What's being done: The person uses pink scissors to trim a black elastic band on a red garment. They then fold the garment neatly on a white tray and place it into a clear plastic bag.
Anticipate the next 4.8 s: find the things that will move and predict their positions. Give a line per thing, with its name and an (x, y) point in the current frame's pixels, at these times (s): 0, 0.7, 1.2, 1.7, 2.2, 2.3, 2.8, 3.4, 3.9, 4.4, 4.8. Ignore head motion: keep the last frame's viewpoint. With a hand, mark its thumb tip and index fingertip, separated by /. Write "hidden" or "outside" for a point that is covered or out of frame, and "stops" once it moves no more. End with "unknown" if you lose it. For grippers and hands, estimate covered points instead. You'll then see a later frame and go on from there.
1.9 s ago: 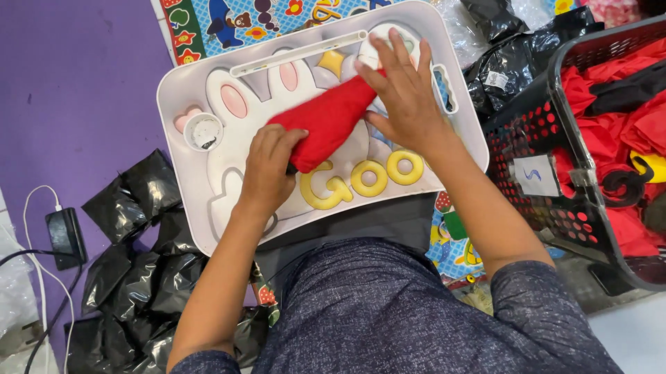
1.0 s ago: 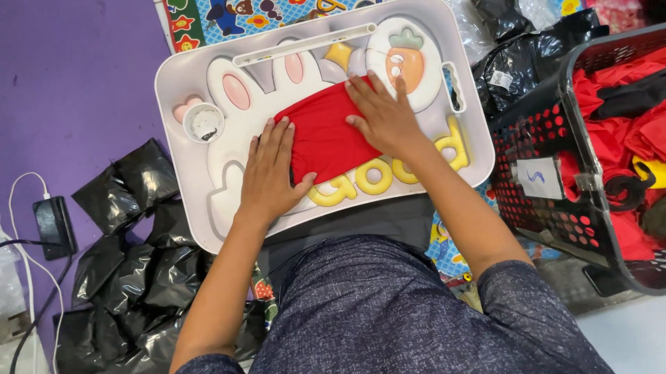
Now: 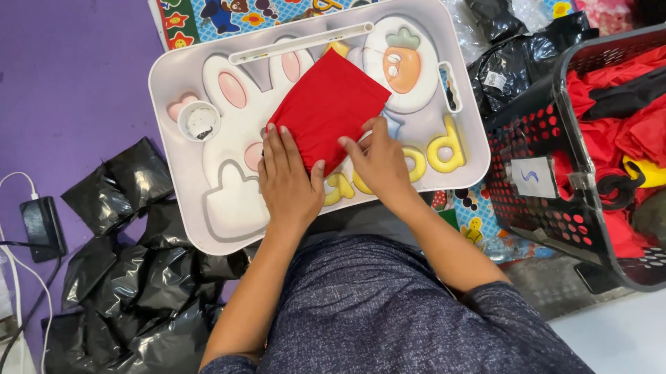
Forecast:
red garment with black elastic: (327, 112) (331, 119) (332, 125) (335, 141) (335, 107) (339, 108) (327, 117) (323, 123) (332, 122) stops
left hand: (321, 161)/(285, 129) (321, 181)/(307, 149) (303, 182)/(320, 148) (326, 118)/(324, 90) (323, 126)/(292, 75) (324, 128)/(310, 79) (337, 145)/(332, 117) (317, 161)/(315, 138) (326, 129)/(327, 96) (321, 133)/(321, 101) (324, 139)/(323, 102)
right hand: (343, 142)/(366, 129) (331, 209)/(320, 165) (345, 172)/(330, 153) (361, 125)/(346, 88) (359, 81)/(358, 60) (360, 83)/(359, 60) (355, 104)/(340, 78) (348, 120)/(326, 112) (362, 144)/(332, 125) (335, 127)/(337, 92) (342, 139)/(351, 110)

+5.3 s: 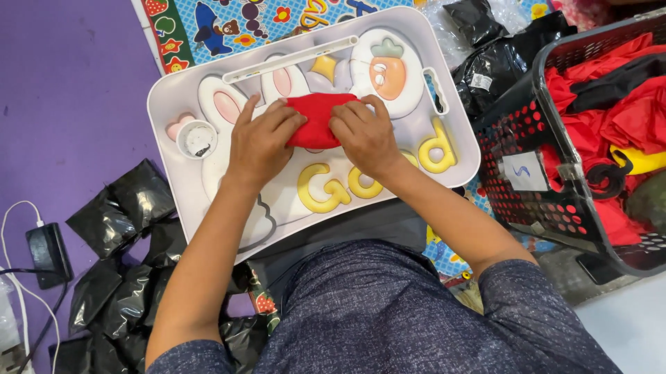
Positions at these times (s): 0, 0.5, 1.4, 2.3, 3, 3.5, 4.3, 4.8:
red garment with black elastic: (317, 121) (317, 132) (323, 144) (327, 126) (323, 145) (323, 151) (326, 141) (337, 129)
clear plastic bag: hidden hidden hidden hidden hidden (452, 12) outside (345, 13)
left hand: (297, 129)/(305, 115) (306, 157)/(301, 144) (319, 152)/(302, 119) (351, 135)/(333, 102) (341, 147)/(325, 110) (341, 157)/(325, 120) (343, 154)/(329, 117) (340, 136)/(335, 116)
right hand: (335, 119)/(332, 122) (347, 159)/(340, 152) (325, 146)/(318, 117) (362, 119)/(351, 94) (469, 10)/(468, 4) (476, 23)/(477, 20) outside (365, 79)/(356, 76)

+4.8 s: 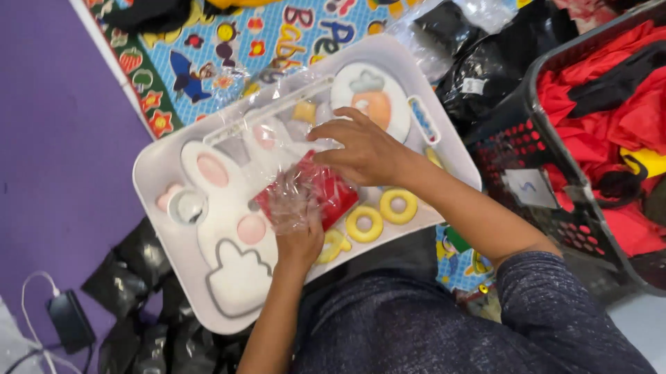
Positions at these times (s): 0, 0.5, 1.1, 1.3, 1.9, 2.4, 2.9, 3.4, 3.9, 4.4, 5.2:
red garment with black elastic: (309, 195) (299, 217) (301, 220) (295, 220) (300, 220) (313, 210) (327, 202) (332, 207) (350, 204) (359, 212) (329, 225)
clear plastic bag: (279, 140) (250, 210) (240, 227) (243, 231) (183, 259) (164, 273) (157, 281) (157, 281) (157, 281) (174, 260) (247, 259)
left hand: (314, 203)/(304, 181) (285, 217)/(277, 188) (220, 257)/(213, 219) (249, 251)/(211, 232) (210, 288)/(160, 300) (225, 290)/(198, 281) (278, 252)/(265, 236) (331, 241)/(323, 210) (257, 257)/(254, 239) (244, 259)/(239, 256) (293, 259)/(294, 246)
right hand: (323, 159)/(314, 158) (307, 202)/(286, 191) (313, 225)/(292, 187) (311, 231)/(291, 180) (317, 223)/(282, 181) (325, 219)/(305, 187) (336, 217)/(335, 184) (328, 212)/(334, 193) (351, 203)/(351, 183) (362, 210)/(361, 191) (330, 226)/(335, 209)

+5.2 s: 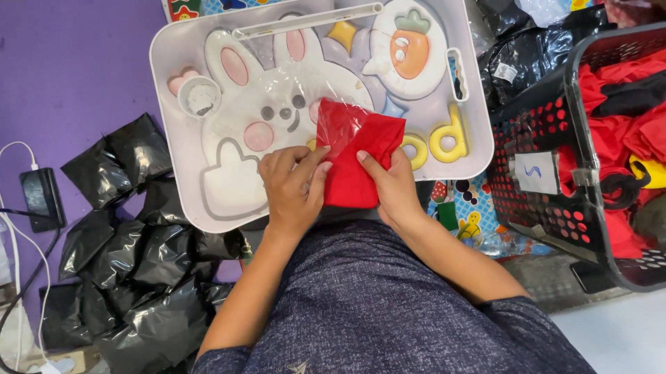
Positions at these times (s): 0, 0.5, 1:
red garment with black elastic: (356, 152) (347, 154) (344, 143)
clear plastic bag: (302, 109) (254, 138) (251, 134)
left hand: (323, 156)/(327, 145) (306, 181)/(289, 170) (310, 177)/(312, 178)
right hand: (359, 150)/(366, 140) (349, 148)/(358, 138) (346, 138)/(356, 130)

